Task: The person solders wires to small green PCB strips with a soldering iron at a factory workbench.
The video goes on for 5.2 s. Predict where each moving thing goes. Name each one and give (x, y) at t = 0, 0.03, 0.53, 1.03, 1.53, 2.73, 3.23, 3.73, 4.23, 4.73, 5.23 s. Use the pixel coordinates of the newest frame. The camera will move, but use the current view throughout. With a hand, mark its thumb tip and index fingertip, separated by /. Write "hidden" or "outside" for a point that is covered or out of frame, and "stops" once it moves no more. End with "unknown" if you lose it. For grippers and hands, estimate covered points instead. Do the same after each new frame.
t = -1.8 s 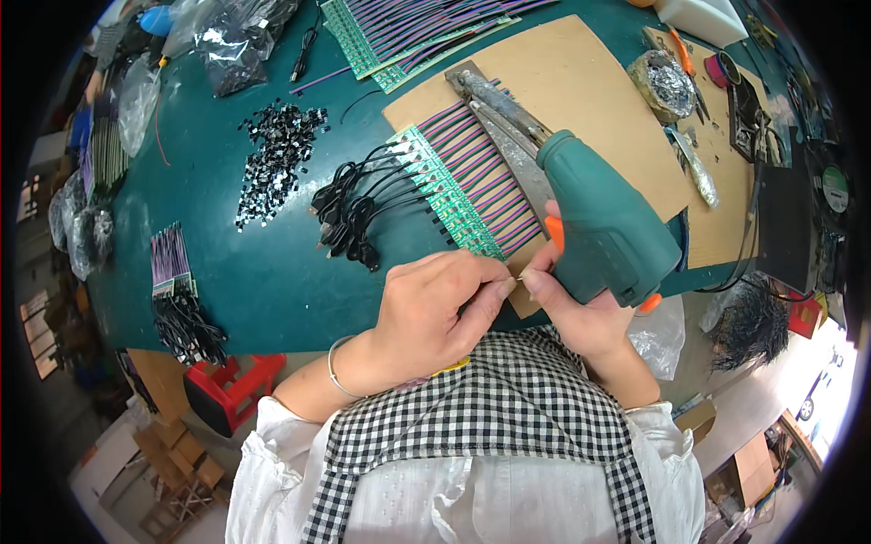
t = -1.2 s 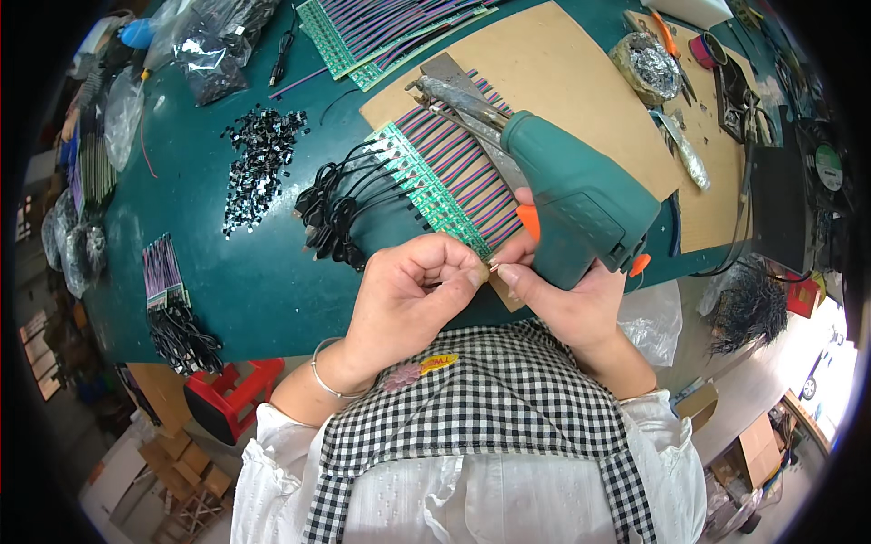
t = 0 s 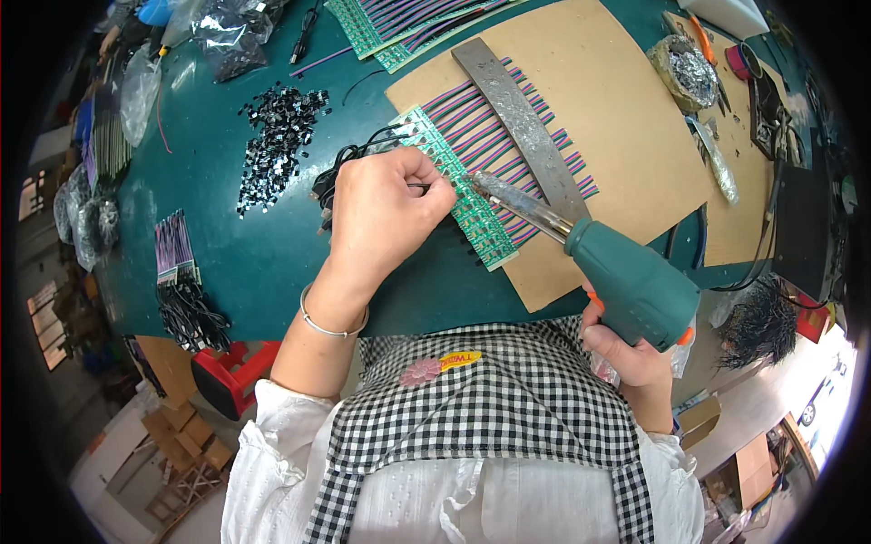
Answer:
green soldering gun: (619, 272) (619, 272) (613, 272) (631, 268) (635, 266) (630, 282) (619, 282) (647, 276) (692, 253) (534, 123) (620, 98)
black USB cable: (419, 188) (419, 188) (423, 189) (426, 188) (429, 190) (422, 185) (423, 183) (425, 186) (428, 185) (424, 192) (374, 226)
flat metal bar: (527, 126) (527, 126) (527, 126) (527, 126) (527, 126) (527, 126) (527, 126) (527, 126) (527, 126) (484, 75) (567, 78)
left hand: (440, 185)/(431, 187) (440, 186)/(432, 188) (441, 188)/(434, 188) (442, 187)/(436, 189) (444, 187)/(435, 189) (444, 187)/(434, 187) (442, 191)/(438, 189) (446, 186)/(435, 190) (445, 189)/(441, 187) (439, 192)/(430, 188) (393, 234)/(383, 212)
right hand: (584, 336)/(600, 288) (582, 340)/(599, 278) (583, 330)/(589, 291) (586, 331)/(600, 273) (588, 332)/(600, 272) (591, 344)/(599, 286) (586, 331)/(596, 317) (601, 338)/(616, 270) (607, 316)/(654, 228) (542, 187)/(575, 116) (602, 164)/(648, 101)

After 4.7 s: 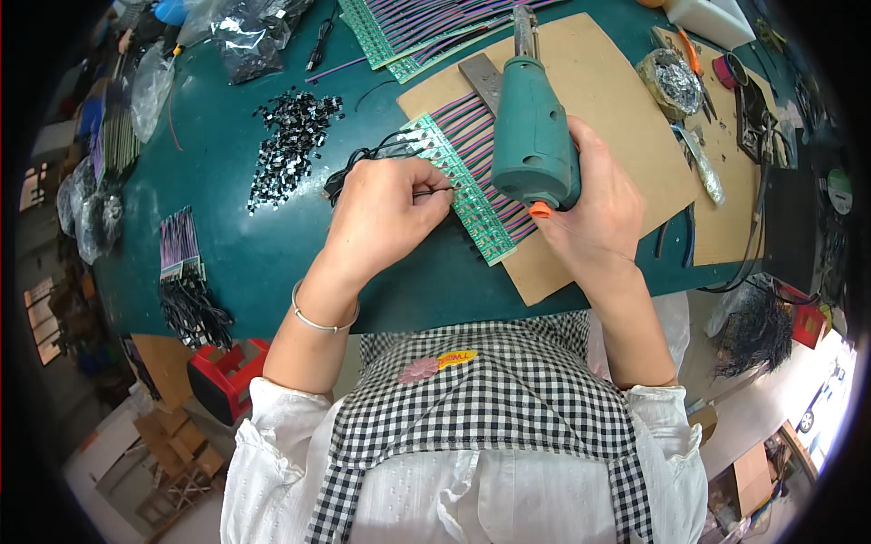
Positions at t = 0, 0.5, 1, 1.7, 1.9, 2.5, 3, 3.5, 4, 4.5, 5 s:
green soldering gun: (531, 129) (616, 106) (710, 141) (674, 134) (676, 137) (663, 117) (656, 86) (567, 93) stops
black USB cable: (429, 193) (382, 223) (385, 243) stops
flat metal bar: (487, 84) (561, 88) (624, 131) (624, 131) (624, 131) (624, 131) (624, 131) (624, 131) (624, 131) (624, 131) hidden
small shiny bag of black parts: (250, 45) (250, 45) (250, 45) (267, 52) (276, 45) (302, 34) stops
large clear bag of black cables: (265, 8) (265, 8) (265, 8) (265, 8) (265, 8) outside outside (170, 70) (136, 137) (152, 144) (151, 149)
left hand: (443, 191)/(435, 188) (400, 230)/(391, 209) (351, 161)/(341, 140) (276, 50)/(269, 54) (284, 43)/(280, 39) outside outside (172, 96)/(136, 83) (202, 121)/(151, 122) (194, 130)/(160, 130) (194, 135)/(174, 133)
right hand: (538, 187)/(567, 120) (593, 166)/(632, 106) (729, 173)/(690, 161) (681, 174)/(701, 173) (687, 176)/(707, 166) (685, 170)/(699, 142) (632, 170)/(644, 129) (406, 82)/(383, 32) (149, 108)/(148, 75) (181, 103)/(170, 98) (176, 120)/(176, 116)

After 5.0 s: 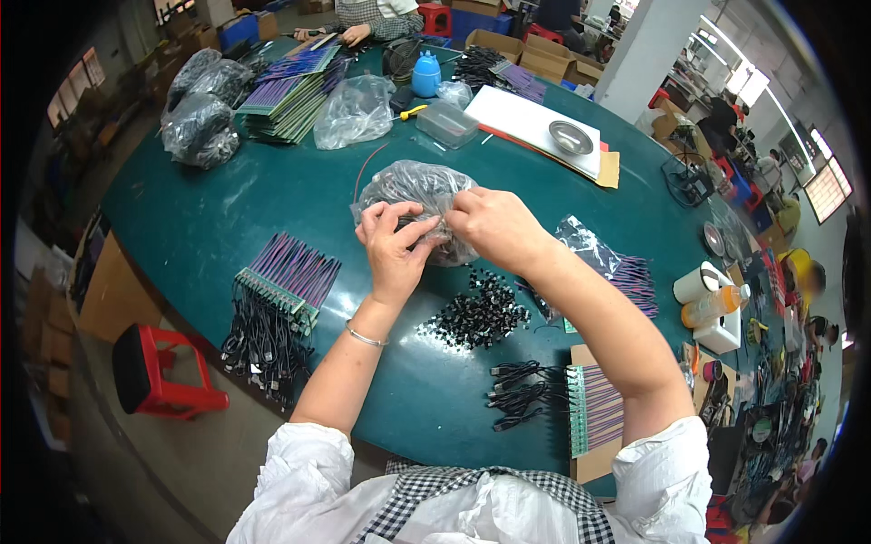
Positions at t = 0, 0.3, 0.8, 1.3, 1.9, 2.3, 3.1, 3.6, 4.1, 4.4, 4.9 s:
left hand: (440, 238)/(437, 221) (443, 233)/(443, 221) (447, 214)/(445, 207) (448, 222)/(446, 215) (473, 226)/(465, 204) (470, 231)/(471, 219) (460, 244)/(461, 233) (456, 244)/(459, 223) (469, 225)/(462, 215) (467, 223)/(456, 224) (467, 224)/(455, 221)
right hand: (460, 223)/(460, 218) (465, 232)/(474, 231) (507, 175)/(498, 164) (473, 217)/(477, 214) (488, 199)/(484, 195) (491, 226)/(489, 220) (485, 237)/(478, 233) (478, 228)/(482, 214) (490, 210)/(491, 203) (476, 207)/(482, 205) (479, 220)/(487, 228)

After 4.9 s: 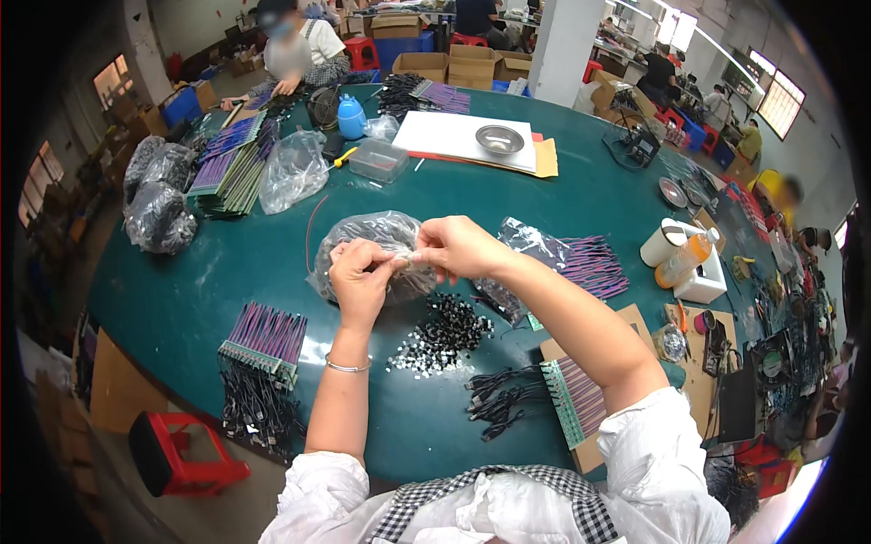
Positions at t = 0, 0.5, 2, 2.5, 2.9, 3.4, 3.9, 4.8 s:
left hand: (405, 258)/(392, 258) (424, 259)/(413, 255) (411, 270)/(402, 268) (399, 260)/(391, 254) (384, 267)/(380, 260) (417, 275)/(426, 258) (406, 255)/(405, 245) (332, 233)/(345, 232)
right hand: (415, 251)/(425, 256) (420, 237)/(429, 239) (419, 228)/(416, 239) (413, 247)/(415, 235) (415, 265)/(410, 248) (421, 218)/(420, 241) (414, 219)/(410, 236) (421, 239)/(428, 233)

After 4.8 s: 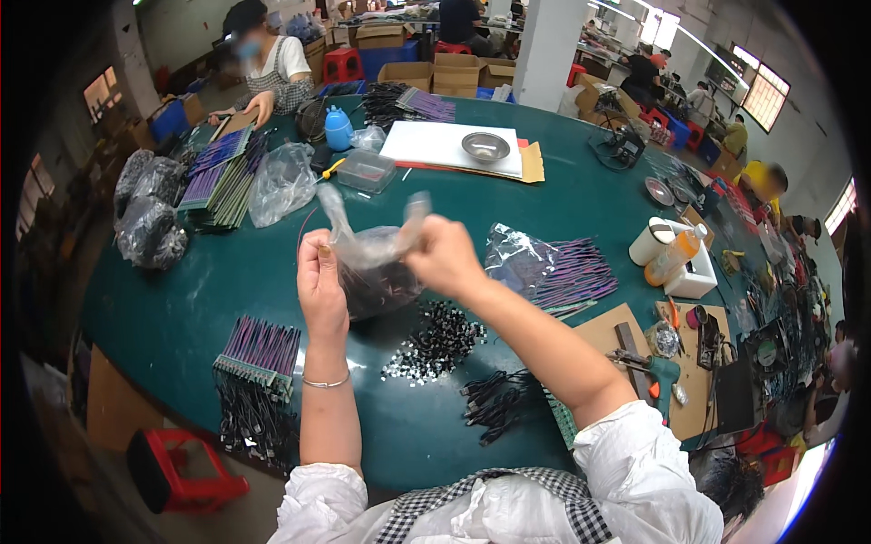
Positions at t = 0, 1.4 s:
large clear bag of black cables: (374, 272) (347, 251)
left hand: (319, 242)/(332, 241) (313, 212)/(315, 228)
right hand: (407, 246)/(414, 239) (411, 129)/(394, 145)

